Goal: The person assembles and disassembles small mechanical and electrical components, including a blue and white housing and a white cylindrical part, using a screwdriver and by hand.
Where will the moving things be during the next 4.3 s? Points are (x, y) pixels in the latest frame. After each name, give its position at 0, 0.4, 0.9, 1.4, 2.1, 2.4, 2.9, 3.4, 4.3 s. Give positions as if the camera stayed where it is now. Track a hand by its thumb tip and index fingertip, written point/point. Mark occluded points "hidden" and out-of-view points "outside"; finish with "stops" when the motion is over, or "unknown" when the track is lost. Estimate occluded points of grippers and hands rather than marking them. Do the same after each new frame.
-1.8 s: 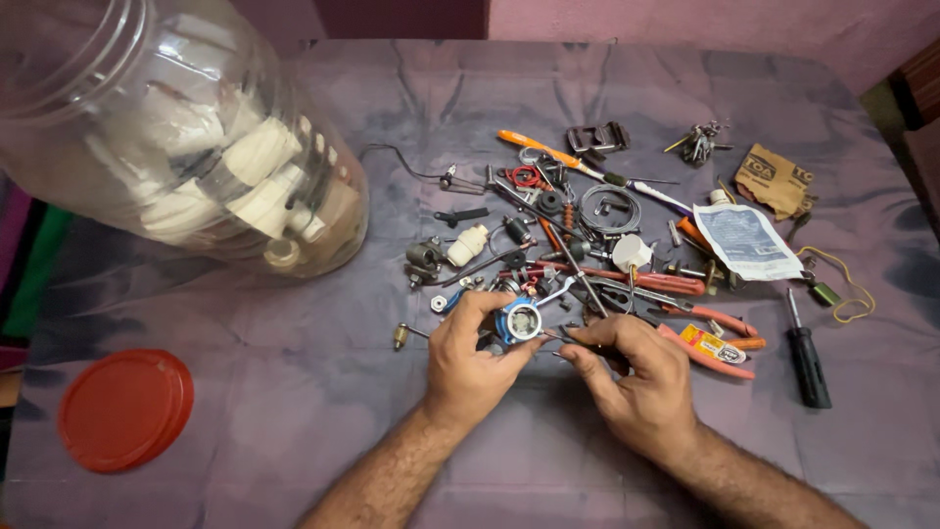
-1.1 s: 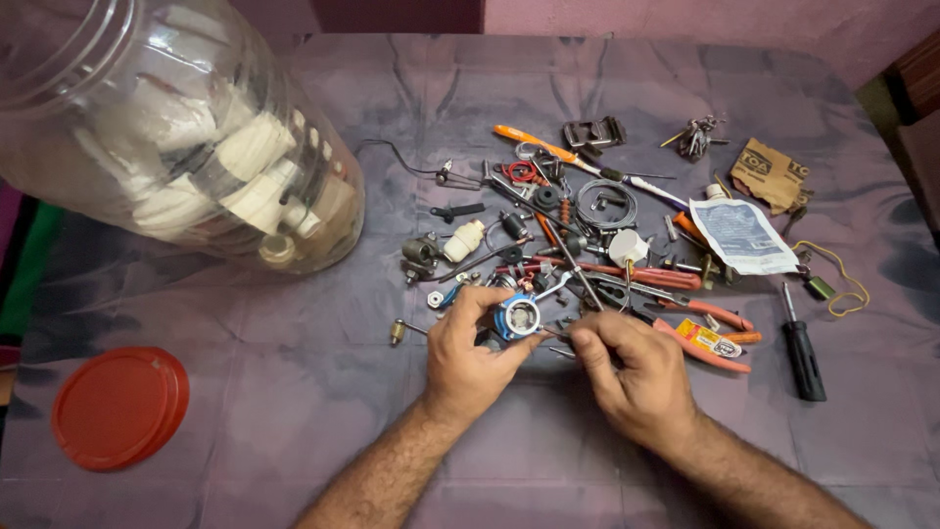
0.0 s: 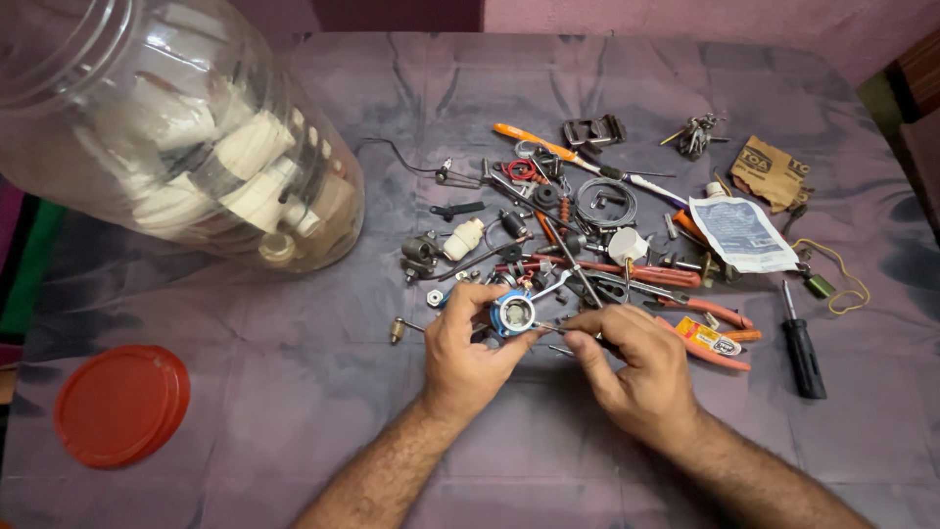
blue and white round housing: (513, 313) (509, 315) (511, 313) (544, 337) (548, 346) (551, 345) (557, 347) (560, 350) (549, 332)
thin black screwdriver: (585, 338) (579, 341) (578, 335) (588, 370) (588, 366) (592, 366) (597, 366) (599, 364) (598, 350)
left hand: (540, 328)/(501, 293) (538, 330)/(496, 294) (542, 330)/(497, 292) (570, 373)/(543, 311) (569, 395)/(560, 320) (564, 385)/(567, 321) (565, 396)/(565, 308) (574, 389)/(565, 324) (563, 361)/(555, 306)
right hand: (570, 335)/(572, 325) (561, 346)/(573, 327) (576, 339)/(582, 324) (552, 377)/(555, 320) (558, 371)/(558, 344) (565, 366)/(574, 330) (570, 357)/(577, 332) (575, 349)/(585, 330) (569, 351)/(566, 315)

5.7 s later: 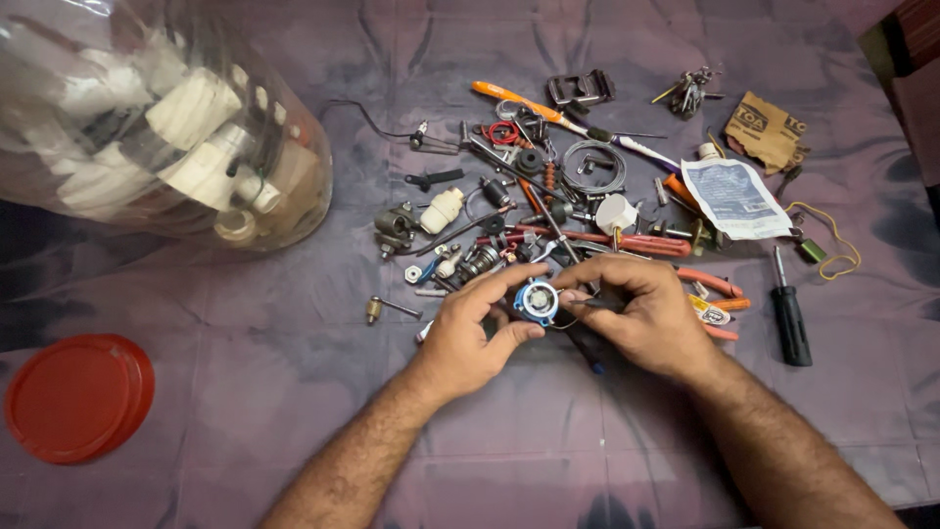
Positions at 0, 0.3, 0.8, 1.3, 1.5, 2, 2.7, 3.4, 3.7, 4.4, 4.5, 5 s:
thin black screwdriver: (602, 304) (599, 305) (599, 309) (589, 291) (588, 293) (593, 368) (600, 381) (582, 365) (578, 364) (574, 358) stops
left hand: (541, 330)/(541, 268) (551, 343)/(542, 268) stops
right hand: (571, 309)/(561, 284) (565, 307)/(560, 287) (569, 317)/(563, 295) (602, 299)/(597, 283) (604, 308)/(599, 285) (590, 379)/(597, 349) (577, 375)/(588, 353) (577, 370)/(585, 345) (572, 371)/(585, 361) (577, 367)/(581, 362) (577, 367)/(579, 357) (576, 363)/(574, 352)

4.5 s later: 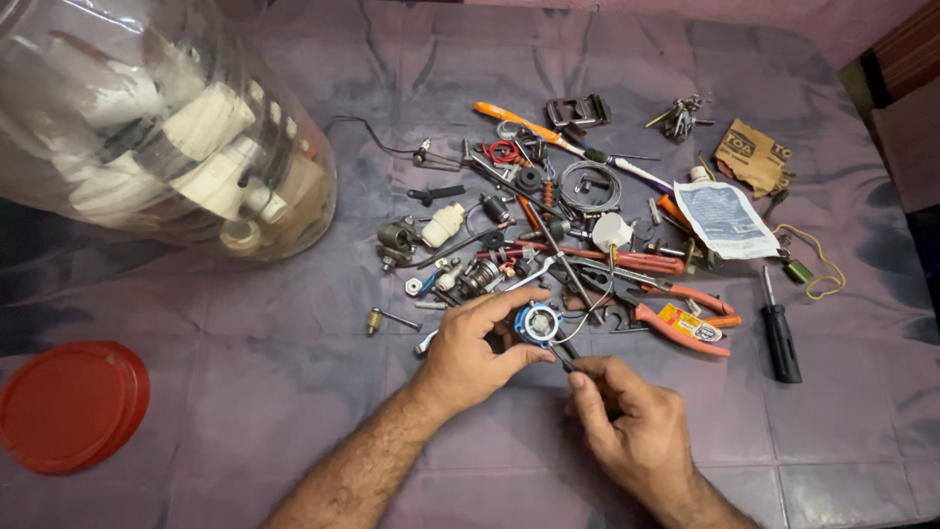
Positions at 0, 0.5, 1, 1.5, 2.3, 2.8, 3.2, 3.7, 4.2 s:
thin black screwdriver: (571, 370) (571, 369) (576, 373) (588, 387) (574, 371) (585, 383) (582, 381) (574, 371) (582, 382)

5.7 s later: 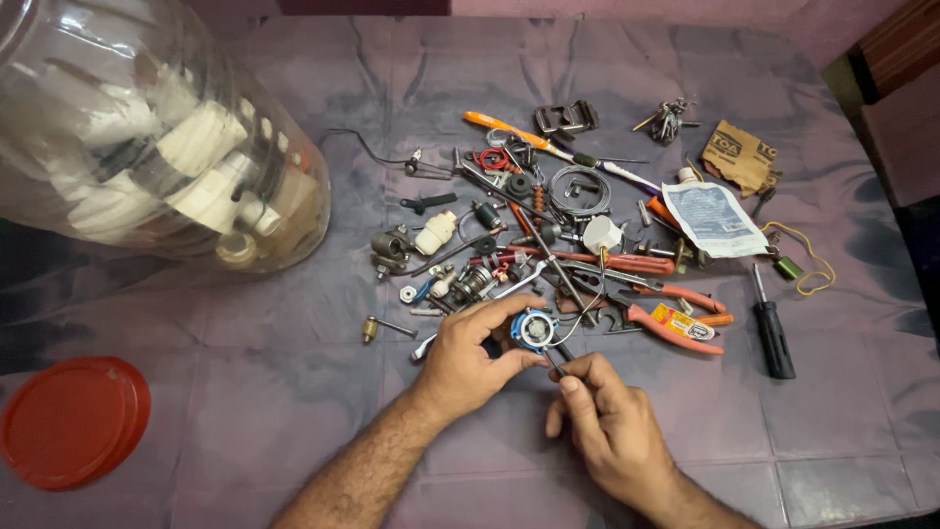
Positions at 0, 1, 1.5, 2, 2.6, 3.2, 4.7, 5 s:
blue and white round housing: (533, 329) (522, 314) (528, 324) (528, 325) (528, 324) (531, 328) stops
thin black screwdriver: (560, 375) (576, 316) (573, 322) (573, 323) (572, 323) (584, 331) (592, 338) (584, 336)
left hand: (544, 360)/(539, 300) (533, 348)/(529, 276) (541, 356)/(536, 291) (539, 356)/(536, 292) (536, 355)/(537, 292) (529, 354)/(540, 295) stops
right hand: (566, 383)/(557, 384) (592, 330)/(590, 305) (587, 333)/(583, 309) (589, 330)/(589, 306) (586, 336)/(580, 312) (587, 341)/(592, 323) stops

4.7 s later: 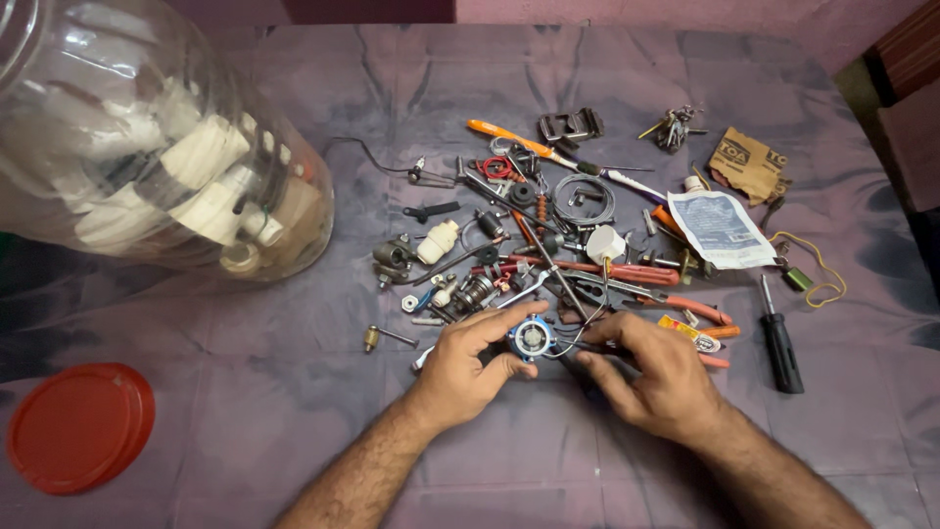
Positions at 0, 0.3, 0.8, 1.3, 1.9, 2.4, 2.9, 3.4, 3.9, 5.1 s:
blue and white round housing: (532, 338) (533, 339) (530, 338) (530, 341) (534, 347) (535, 346) (535, 352) (538, 335) (518, 313) (498, 313)
thin black screwdriver: (592, 348) (584, 346) (579, 345) (573, 348) (568, 353) (568, 351) (567, 358) (588, 342) (577, 338) (573, 343)
left hand: (521, 365)/(542, 306) (523, 363)/(543, 306) (515, 359)/(541, 305) (505, 355)/(543, 309) (511, 363)/(549, 316) (512, 362)/(552, 312) (513, 368)/(553, 320) (532, 363)/(543, 304) (530, 348)/(521, 287) (525, 340)/(510, 290)
right hand: (584, 359)/(593, 340) (587, 354)/(588, 337) (586, 358)/(587, 338) (585, 351)/(579, 345) (582, 365)/(573, 344) (581, 364)/(577, 346) (581, 366)/(571, 355) (587, 347)/(581, 333) (581, 347)/(580, 328) (573, 351)/(567, 330)

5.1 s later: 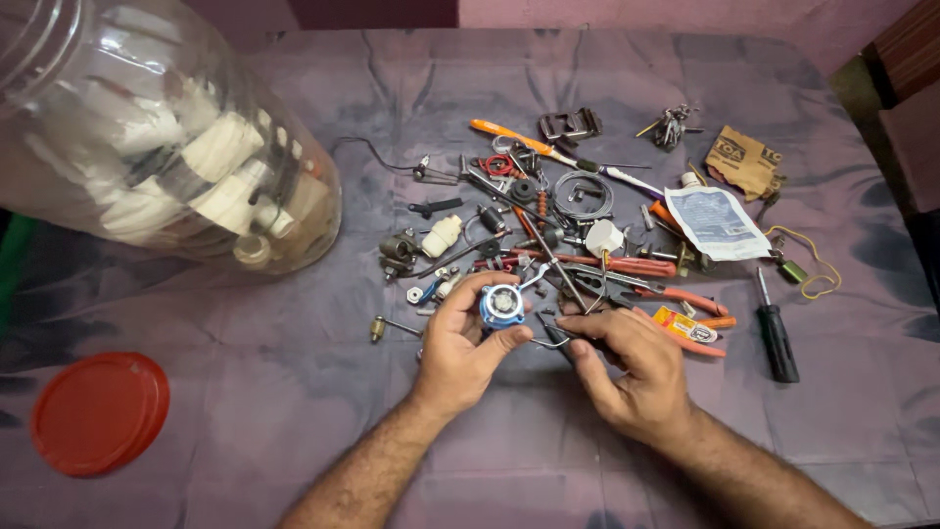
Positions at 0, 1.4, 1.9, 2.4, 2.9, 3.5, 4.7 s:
blue and white round housing: (501, 306) (508, 318) (512, 321) (512, 321) (516, 323) (519, 310) (515, 304)
thin black screwdriver: (576, 334) (546, 329) (555, 334) (551, 335) (556, 338) (565, 324) (549, 323)
left hand: (528, 332)/(513, 283) (534, 335)/(522, 289) (538, 335)/(523, 290) (537, 338)/(523, 292) (540, 342)/(528, 297) (537, 335)/(529, 279) (530, 326)/(505, 291)
right hand: (575, 342)/(569, 321) (565, 352)/(561, 327) (569, 348)/(552, 332) (565, 344)/(559, 331) (570, 344)/(554, 343) (576, 335)/(566, 320) (562, 344)/(558, 317)

